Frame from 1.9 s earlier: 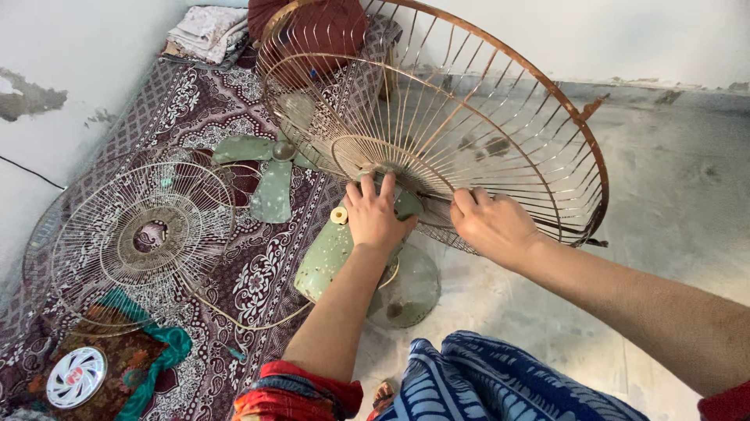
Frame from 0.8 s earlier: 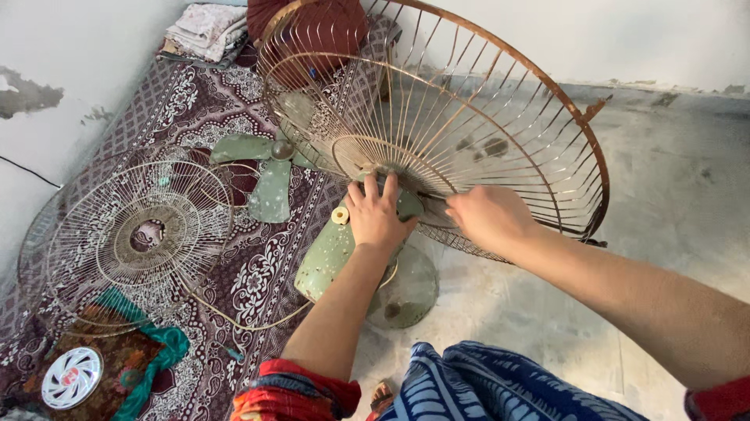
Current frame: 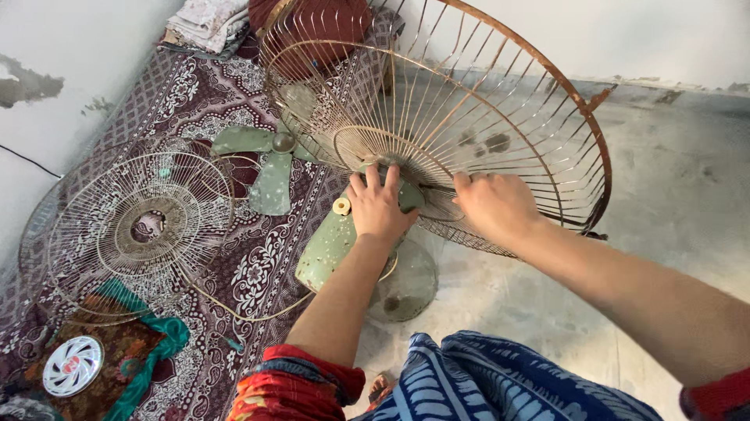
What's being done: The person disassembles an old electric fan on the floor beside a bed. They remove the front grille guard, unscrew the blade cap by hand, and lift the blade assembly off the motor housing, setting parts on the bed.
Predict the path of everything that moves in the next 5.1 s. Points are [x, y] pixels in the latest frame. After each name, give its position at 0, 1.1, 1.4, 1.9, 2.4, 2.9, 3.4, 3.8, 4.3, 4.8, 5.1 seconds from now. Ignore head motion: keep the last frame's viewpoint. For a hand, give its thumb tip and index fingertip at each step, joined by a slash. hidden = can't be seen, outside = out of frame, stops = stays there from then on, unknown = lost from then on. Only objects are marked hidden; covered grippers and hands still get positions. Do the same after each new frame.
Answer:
green pedestal fan with rusty rear grille: [394, 178] [394, 178] [394, 178] [394, 178] [393, 175] [395, 184] [394, 184] [394, 179] [382, 198] [391, 197] [384, 209]
screwdriver with dark handle: [454, 191] [454, 192] [455, 192] [452, 194] [456, 207] [455, 217] [414, 231] [433, 219] [425, 236] [443, 218] [454, 199]
left hand: [414, 215]/[394, 166] [415, 212]/[393, 164] [415, 213]/[392, 165] [414, 214]/[394, 165] [413, 215]/[392, 164] [385, 226]/[331, 181] [395, 241]/[331, 217] [409, 238]/[344, 227] [398, 282]/[387, 247] [181, 282]/[102, 225] [321, 355]/[282, 257]
right hand: [461, 204]/[470, 187] [461, 205]/[464, 196] [469, 211]/[465, 197] [454, 204]/[461, 201] [452, 200]/[456, 204] [454, 223]/[455, 232] [404, 246]/[415, 236] [423, 228]/[430, 227] [399, 252]/[431, 247] [425, 247]/[447, 237] [445, 228]/[466, 205]

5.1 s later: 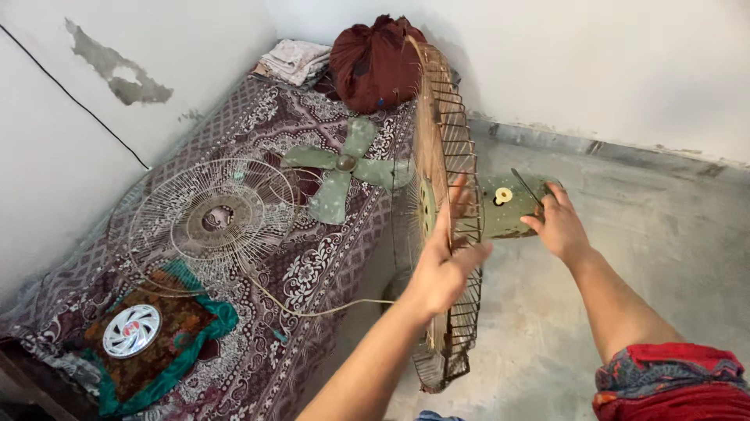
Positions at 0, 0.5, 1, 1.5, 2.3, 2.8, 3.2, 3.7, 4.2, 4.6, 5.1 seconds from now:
green pedestal fan with rusty rear grille: [455, 210] [458, 221] [465, 215] [419, 202] stops
screwdriver with dark handle: [533, 196] [594, 241] [587, 243] [364, 254] [353, 204] [369, 199] [380, 186] [352, 138] [285, 151] [307, 168] [361, 209]
green four-blade fan propeller: [346, 164] [346, 164] [346, 164] [346, 164] [346, 164] [360, 163] [366, 152] [335, 94] [247, 99] [235, 155] [269, 209]
left hand: [483, 246]/[456, 178] [587, 252]/[546, 195] [559, 267]/[530, 211] [305, 245]/[272, 220] [312, 200]/[301, 179] [319, 193]/[311, 176] [310, 186]/[302, 169] [291, 153]/[280, 137] [234, 105]/[225, 119] [222, 146]/[194, 149] [295, 224]/[247, 178]
right hand: [523, 219]/[542, 203] [578, 255]/[581, 262] [557, 274]/[563, 268] [358, 259]/[362, 248] [345, 207]/[353, 202] [360, 200]/[371, 198] [376, 183]/[379, 185] [344, 132]/[354, 128] [279, 153]/[285, 156] [234, 244]/[237, 215] [339, 186]/[364, 166]

